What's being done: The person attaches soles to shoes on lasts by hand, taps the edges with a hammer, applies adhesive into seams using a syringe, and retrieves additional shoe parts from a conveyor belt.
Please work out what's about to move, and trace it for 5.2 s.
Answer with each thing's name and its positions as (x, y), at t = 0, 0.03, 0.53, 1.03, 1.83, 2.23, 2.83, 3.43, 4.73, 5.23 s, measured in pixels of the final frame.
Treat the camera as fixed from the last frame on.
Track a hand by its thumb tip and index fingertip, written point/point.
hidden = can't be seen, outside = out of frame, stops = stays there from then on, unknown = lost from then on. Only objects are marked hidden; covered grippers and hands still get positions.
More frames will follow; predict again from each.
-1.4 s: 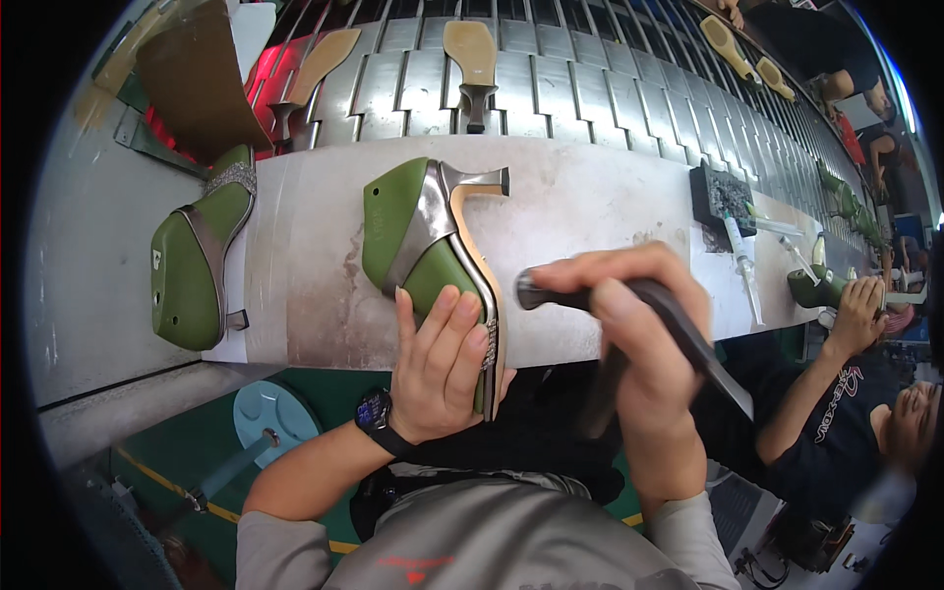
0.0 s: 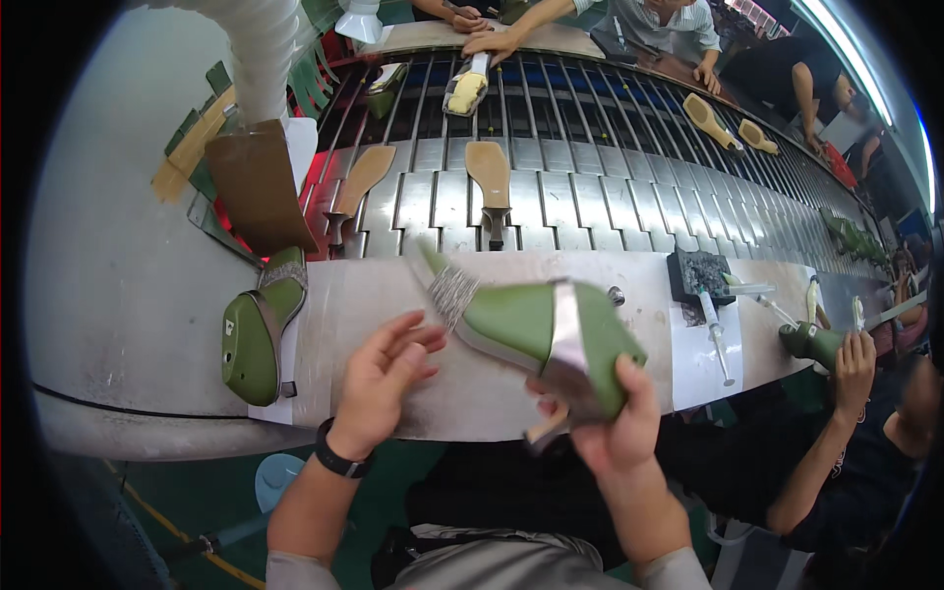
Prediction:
green-lasted silver sandal with heel and sole: (538, 336) (557, 304) (624, 187) (630, 190) (644, 193) stops
tan sole with metallic heel: (490, 183) (490, 183) (490, 183) (574, 142) (639, 39) hidden hidden hidden hidden hidden
tan sole with metallic heel: (358, 186) (358, 186) (358, 186) (358, 186) (367, 175) (478, 198) (565, 253) (536, 252) (563, 309) (529, 306)
green-lasted silver sandal upper with glued underside: (385, 88) (385, 88) (385, 88) (385, 88) (385, 88) (385, 88) (399, 91) (397, 99) (406, 322) (405, 325)
left hand: (416, 348)/(429, 317) (436, 352)/(437, 320) (483, 267)/(454, 223) (570, 169)/(562, 154) (376, 196)/(353, 172) (467, 214)/(450, 204) (413, 110)/(377, 97) (396, 113)/(376, 91) (389, 406)/(369, 354) (383, 404)/(367, 351)
right hand: (629, 348)/(573, 320) (636, 322)/(586, 294) (624, 210)/(657, 193) (624, 219)/(650, 204) (640, 213)/(667, 188) (507, 240)/(509, 209) (521, 273)/(528, 258) (500, 275)/(504, 259) (543, 380)/(567, 321) (544, 322)/(536, 359)

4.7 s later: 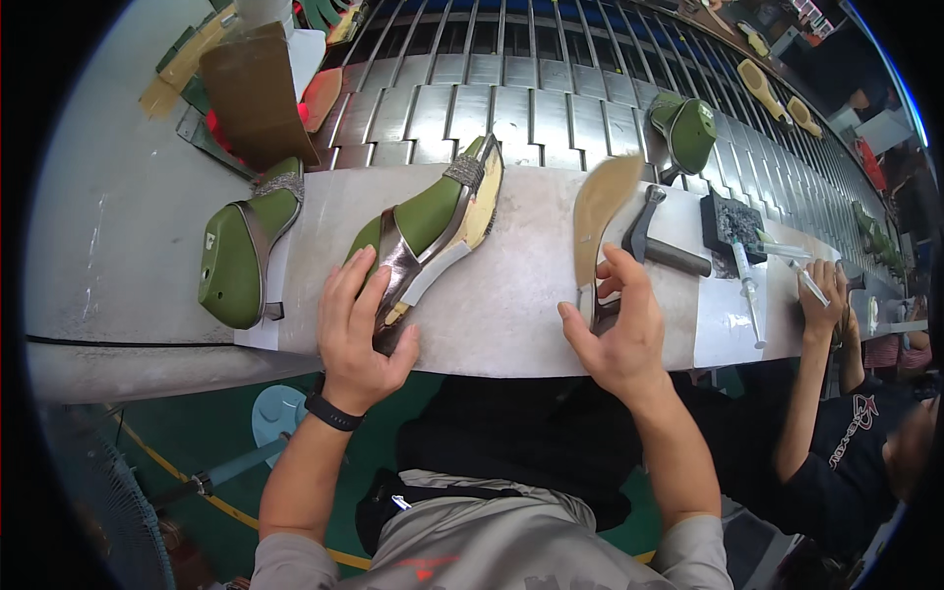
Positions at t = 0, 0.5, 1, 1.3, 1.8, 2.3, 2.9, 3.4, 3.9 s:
tan sole with metallic heel: (596, 233) (553, 225) (557, 227) (569, 245) (577, 330) (584, 374) (550, 418) (546, 430) (553, 433)
green-lasted silver sandal upper with glued underside: (428, 232) (426, 235) (433, 224) (443, 217) (435, 235) (470, 255) (533, 305) (541, 359) (549, 366)
left hand: (404, 323)/(387, 264) (397, 321)/(385, 261) (421, 237)/(382, 170) (474, 207)/(436, 177) (421, 226)/(439, 176) (407, 194)/(448, 120) (542, 277)/(588, 230) (549, 512)/(597, 302) (565, 483)/(602, 311)
right hand: (571, 304)/(605, 243) (582, 241)/(568, 280) (569, 263)/(571, 276) (584, 324)/(596, 306) (568, 386)/(545, 374) (558, 415)/(549, 404) (563, 413)/(515, 410) (569, 442)/(518, 444) (566, 444)/(516, 451)

